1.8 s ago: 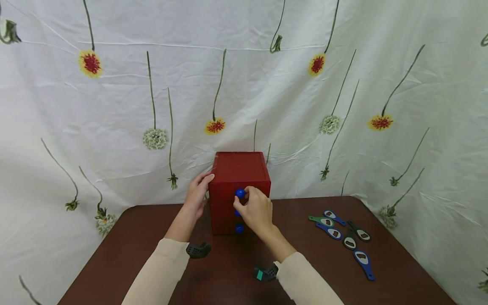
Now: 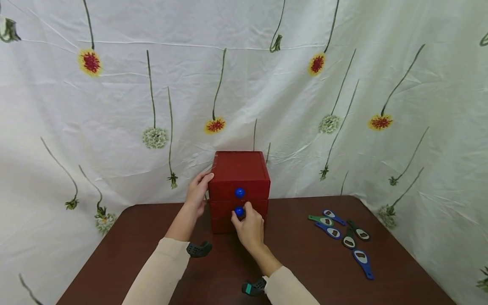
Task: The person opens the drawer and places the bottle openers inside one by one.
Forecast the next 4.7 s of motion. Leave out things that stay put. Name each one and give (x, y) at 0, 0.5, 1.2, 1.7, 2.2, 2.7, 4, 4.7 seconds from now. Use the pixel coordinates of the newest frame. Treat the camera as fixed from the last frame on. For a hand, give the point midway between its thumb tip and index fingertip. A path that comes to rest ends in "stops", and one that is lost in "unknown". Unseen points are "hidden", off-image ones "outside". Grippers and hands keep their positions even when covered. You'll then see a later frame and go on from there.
red middle drawer with blue knob: (239, 210) (239, 211) (240, 214) (240, 217) (240, 219) (240, 221) (241, 225) (240, 228)
right hand: (227, 212) (228, 214) (228, 219) (229, 225) (229, 227) (229, 231) (231, 239) (230, 244)

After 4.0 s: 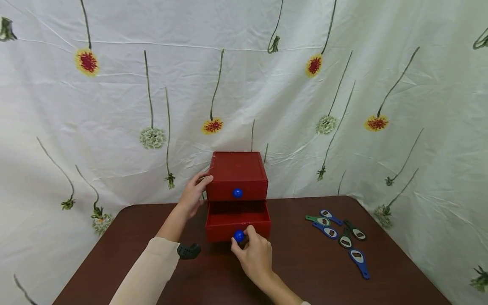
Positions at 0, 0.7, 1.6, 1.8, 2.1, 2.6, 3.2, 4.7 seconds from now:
right hand: (228, 239) (228, 244) (226, 249) (226, 249) (232, 250) (254, 248) (291, 237) (342, 252)

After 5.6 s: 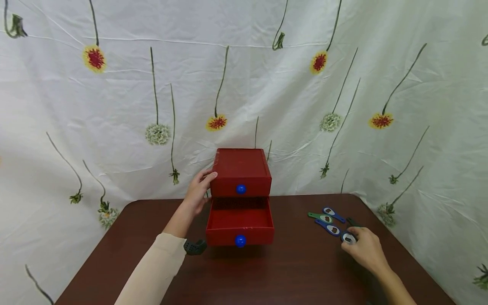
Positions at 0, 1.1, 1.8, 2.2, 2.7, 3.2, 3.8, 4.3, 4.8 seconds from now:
blue bottle opener: (351, 241) (295, 201) (246, 203) (240, 209) (230, 212) (230, 219) stops
right hand: (335, 237) (279, 200) (230, 202) (224, 208) (213, 211) (214, 208) (231, 202) (256, 193) (283, 194)

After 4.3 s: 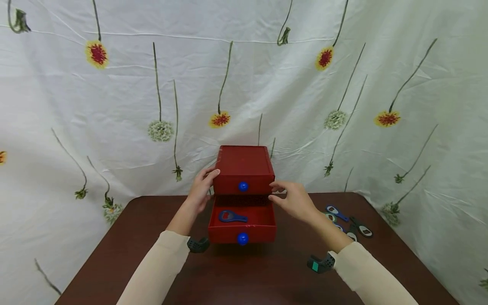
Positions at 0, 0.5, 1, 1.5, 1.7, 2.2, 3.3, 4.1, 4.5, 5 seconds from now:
blue bottle opener: (335, 227) (335, 227) (335, 227) (335, 227) (335, 227) (331, 225) (325, 218) (300, 209) (279, 204) (260, 204)
right hand: (259, 191) (286, 192) (303, 202) (315, 214) (319, 218) (323, 226) (317, 218) (292, 209) (272, 205) (254, 204)

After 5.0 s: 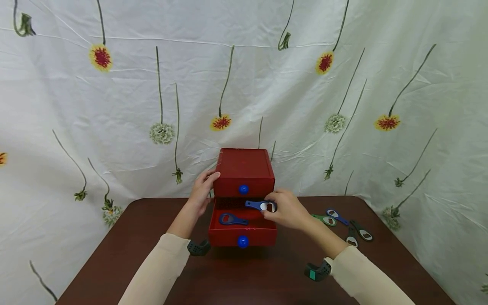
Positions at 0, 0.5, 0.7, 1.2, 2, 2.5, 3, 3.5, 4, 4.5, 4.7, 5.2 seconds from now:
blue bottle opener: (261, 206) (253, 205) (254, 217) stops
black bottle opener: (352, 237) (352, 237) (352, 237) (352, 237) (352, 237) (352, 237) (352, 237) (352, 234) (351, 233) (348, 230) (346, 228) (329, 215)
right hand: (255, 207) (246, 205) (247, 205) (256, 205) (289, 205) (316, 212) (336, 229) (339, 242) (339, 236) (337, 232) (334, 229) (319, 219)

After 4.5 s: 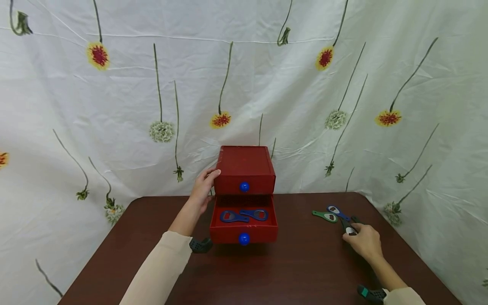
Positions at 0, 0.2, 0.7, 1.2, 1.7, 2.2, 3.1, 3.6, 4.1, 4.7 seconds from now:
black bottle opener: (348, 228) (346, 225) (329, 213) (313, 206) (294, 201) (265, 200) hidden hidden hidden hidden
right hand: (338, 229) (335, 226) (320, 216) (305, 206) (286, 204) (259, 205) (246, 207) (246, 208) (247, 215) (240, 235)

